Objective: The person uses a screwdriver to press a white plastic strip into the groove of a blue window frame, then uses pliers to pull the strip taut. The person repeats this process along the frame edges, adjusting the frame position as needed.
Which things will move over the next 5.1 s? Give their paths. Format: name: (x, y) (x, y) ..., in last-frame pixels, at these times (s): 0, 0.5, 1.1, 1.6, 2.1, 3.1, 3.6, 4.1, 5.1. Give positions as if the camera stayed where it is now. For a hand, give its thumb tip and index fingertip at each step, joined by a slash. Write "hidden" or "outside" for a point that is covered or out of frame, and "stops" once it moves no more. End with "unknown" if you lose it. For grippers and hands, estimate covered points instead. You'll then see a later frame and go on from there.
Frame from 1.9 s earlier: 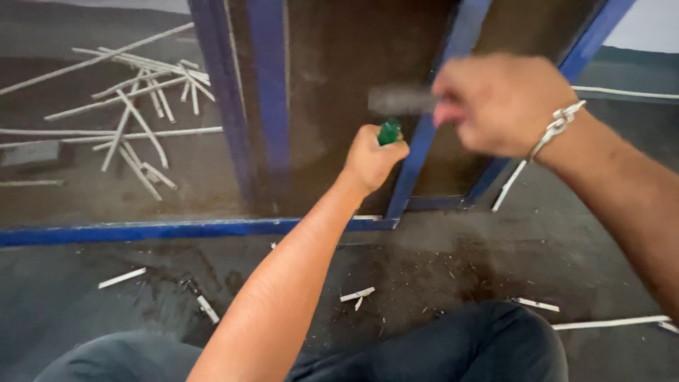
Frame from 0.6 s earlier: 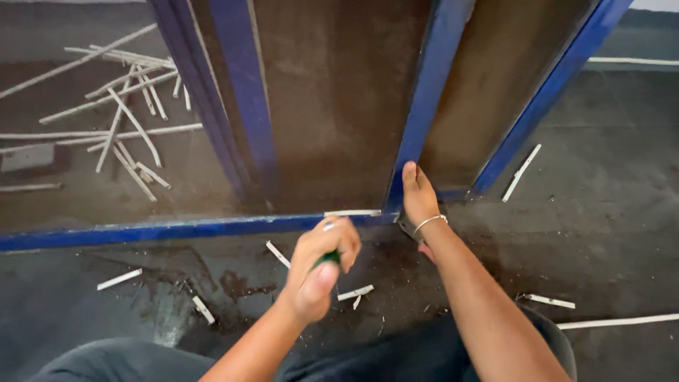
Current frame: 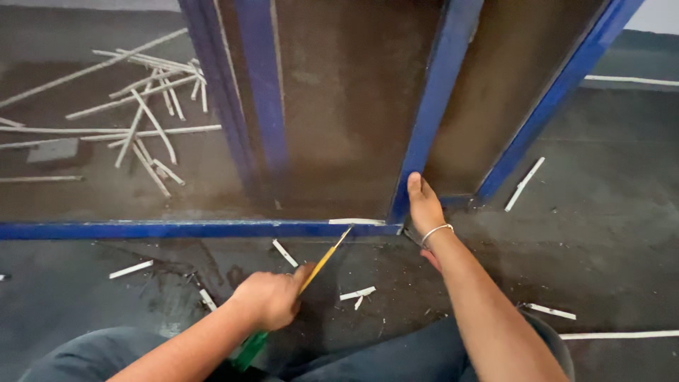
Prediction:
green-handled screwdriver with yellow shaft: (302, 286) (309, 233) (295, 254) (322, 188) (327, 182) (336, 173) (368, 153) (385, 153) hidden
red-handled pliers: (425, 250) (425, 250) (425, 250) (425, 250) (425, 250) (425, 250) (480, 198) (475, 50) (497, 261)
blue window frame with mesh: (217, 111) (231, 120) (230, 118) (230, 119) (229, 120) (225, 114) (225, 114) (225, 114) (229, 120)
left hand: (294, 306)/(305, 270) (309, 250)/(294, 239) (261, 275)/(293, 256) (313, 170)/(312, 164) (326, 155)/(318, 154) (349, 149)/(327, 137) (387, 156)/(375, 146) (395, 166)/(377, 157) (333, 233)/(343, 242)
right hand: (413, 174)/(408, 175) (414, 177)/(407, 177) (414, 178)/(409, 179) (411, 177)/(406, 178) (412, 176)/(408, 178) (394, 220)/(419, 208) (497, 217)/(490, 204) (467, 78)/(464, 26) (420, 166)/(416, 167)

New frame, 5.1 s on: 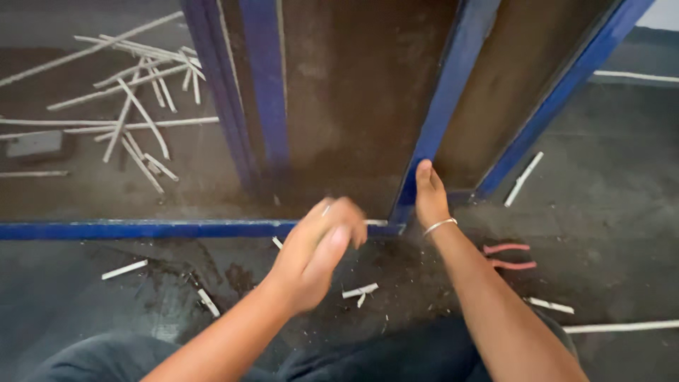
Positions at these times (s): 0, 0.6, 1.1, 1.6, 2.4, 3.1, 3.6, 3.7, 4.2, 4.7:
green-handled screwdriver with yellow shaft: hidden (295, 265) (289, 260) (289, 217) (328, 265) stops
short white plastic strip: (371, 222) (371, 222) (360, 214) (361, 216) (361, 216) (361, 221) (361, 220) (358, 219) (354, 219) (359, 224)
left hand: (345, 233)/(352, 242) (277, 281)/(280, 262) (258, 286)/(247, 277) (250, 224)/(248, 210) (340, 211)/(335, 221) (340, 210)/(340, 220) (345, 217)/(339, 222) (335, 209)/(331, 217) (399, 249)/(399, 232) (349, 231)/(327, 216)
right hand: (422, 160)/(417, 161) (425, 159)/(412, 160) (423, 160)/(409, 161) (422, 166)/(410, 165) (417, 168)/(405, 168) (413, 170)/(408, 169) (412, 166)/(408, 165) (411, 165)/(406, 163) (411, 166)/(406, 166) (410, 169)/(404, 168)

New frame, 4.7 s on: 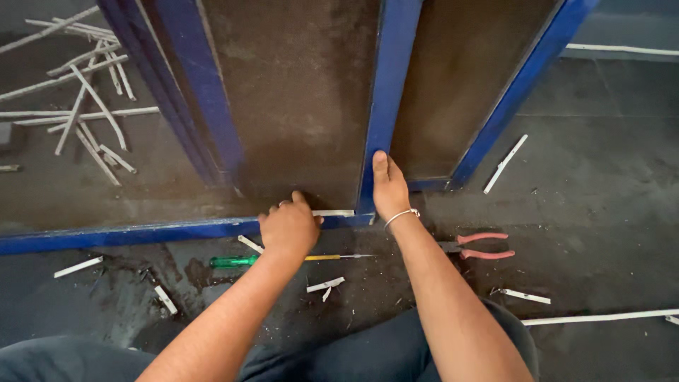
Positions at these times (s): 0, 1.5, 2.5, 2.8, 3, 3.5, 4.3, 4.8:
green-handled screwdriver with yellow shaft: (308, 258) (308, 258) (308, 258) (308, 258) (308, 258) (293, 259) (220, 229) (237, 169)
red-handled pliers: (473, 246) (473, 246) (473, 246) (473, 246) (473, 246) (453, 242) (375, 212) (376, 185)
blue window frame with mesh: (182, 106) (94, 93) outside (255, 26) (263, 57) stops
short white plastic strip: (330, 213) (254, 300) stops
left hand: (318, 221)/(294, 206) outside outside outside (80, 25)/outside (236, 265)/(235, 249) (139, 162)/(176, 170) (190, 97)/(220, 126)
right hand: (379, 155)/(378, 154) (386, 149)/(387, 162) (483, 69)/(490, 52) (478, 64)/(485, 53) (442, 155)/(467, 132) (462, 250)/(470, 229) (330, 245)/(306, 212) (369, 214)/(362, 168)

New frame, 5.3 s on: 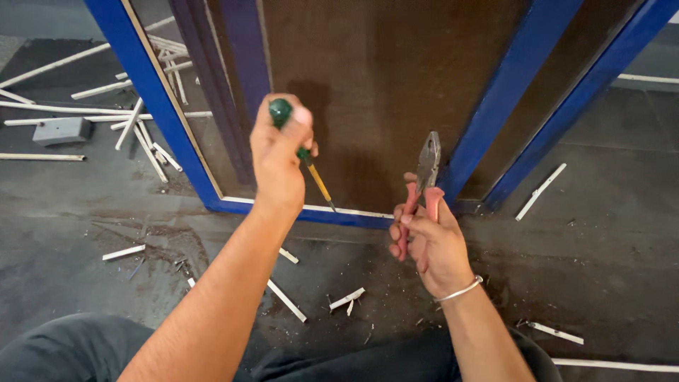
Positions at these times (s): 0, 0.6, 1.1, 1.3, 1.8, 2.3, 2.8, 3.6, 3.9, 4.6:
green-handled screwdriver with yellow shaft: (309, 164) (362, 158) (372, 150) (368, 140) (363, 137) (366, 137) (355, 163) (369, 299) (406, 286) (412, 273)
red-handled pliers: (422, 196) (551, 153) (399, 151) (558, 81) (394, 135) (450, 128) (446, 271) stops
blue window frame with mesh: (318, 85) (318, 85) (318, 85) (318, 85) (318, 85) (318, 85) (337, 72) (345, 83) (348, 83) (342, 79)
left hand: (301, 114)/(297, 115) (364, 179)/(368, 163) (379, 161)/(389, 141) (375, 156)/(381, 138) (371, 151)/(377, 134) (374, 155)/(375, 142) (176, 137)/(150, 124) (188, 145)/(201, 142) (188, 141)/(202, 140) (177, 135)/(193, 135)
right hand: (408, 218)/(410, 179) (494, 159)/(510, 146) (435, 160)/(442, 133) (463, 102)/(486, 65) (431, 155)/(440, 125) (479, 176)/(476, 149) (431, 133)/(435, 102) outside/(349, 374) (439, 344)/(415, 307) (436, 312)/(430, 286)

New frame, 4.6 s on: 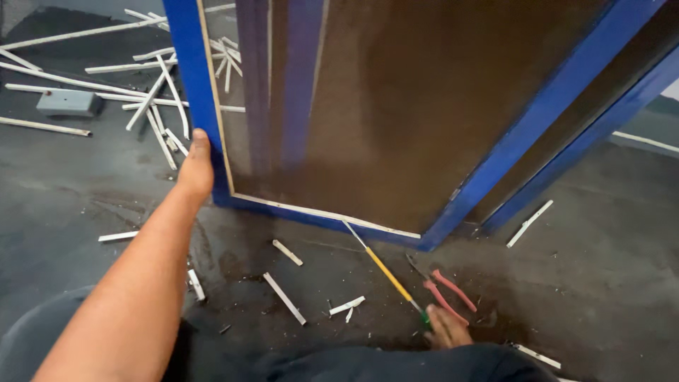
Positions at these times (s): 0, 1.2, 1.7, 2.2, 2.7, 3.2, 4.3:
green-handled screwdriver with yellow shaft: (401, 289) (425, 249) (420, 239) (415, 256) (416, 261) (407, 266) (405, 266)
blue window frame with mesh: (366, 95) (362, 107) (358, 108) (363, 110) (357, 115) (358, 111) (366, 106)
left hand: (198, 126)/(208, 127) (196, 138)/(210, 137) (196, 140)/(210, 138) (200, 139)/(213, 140) (198, 140)/(213, 139) (197, 140)/(211, 139) (203, 137)/(214, 140)
right hand: (424, 329)/(421, 303) (478, 277)/(459, 247) (459, 259)/(440, 233) (436, 284)/(430, 260) (438, 272)/(426, 255) (433, 277)/(420, 254) (414, 268)/(423, 283)

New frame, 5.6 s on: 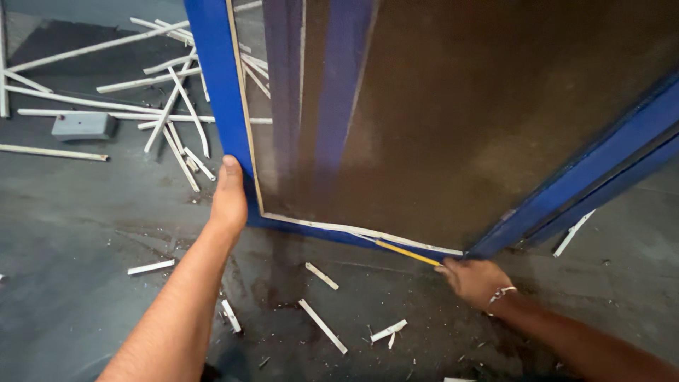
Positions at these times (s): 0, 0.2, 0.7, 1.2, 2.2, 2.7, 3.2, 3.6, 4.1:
green-handled screwdriver with yellow shaft: (430, 261) (436, 253) (429, 258) (430, 258) (424, 244) (417, 252) (426, 251) (426, 257) (423, 246)
left hand: (227, 157)/(238, 155) (229, 159)/(239, 159) (227, 160)/(237, 158) (230, 159)/(236, 157) (227, 164)/(242, 163) (227, 164)/(240, 162) (234, 160)/(250, 162) stops
right hand: (440, 272)/(448, 268) (447, 261)/(467, 271) (442, 265)/(450, 272) (438, 267)/(450, 268) (443, 256)/(456, 256) (427, 260)/(440, 258) (467, 278)/(484, 265) (460, 276)/(481, 267) (479, 273)/(500, 261)

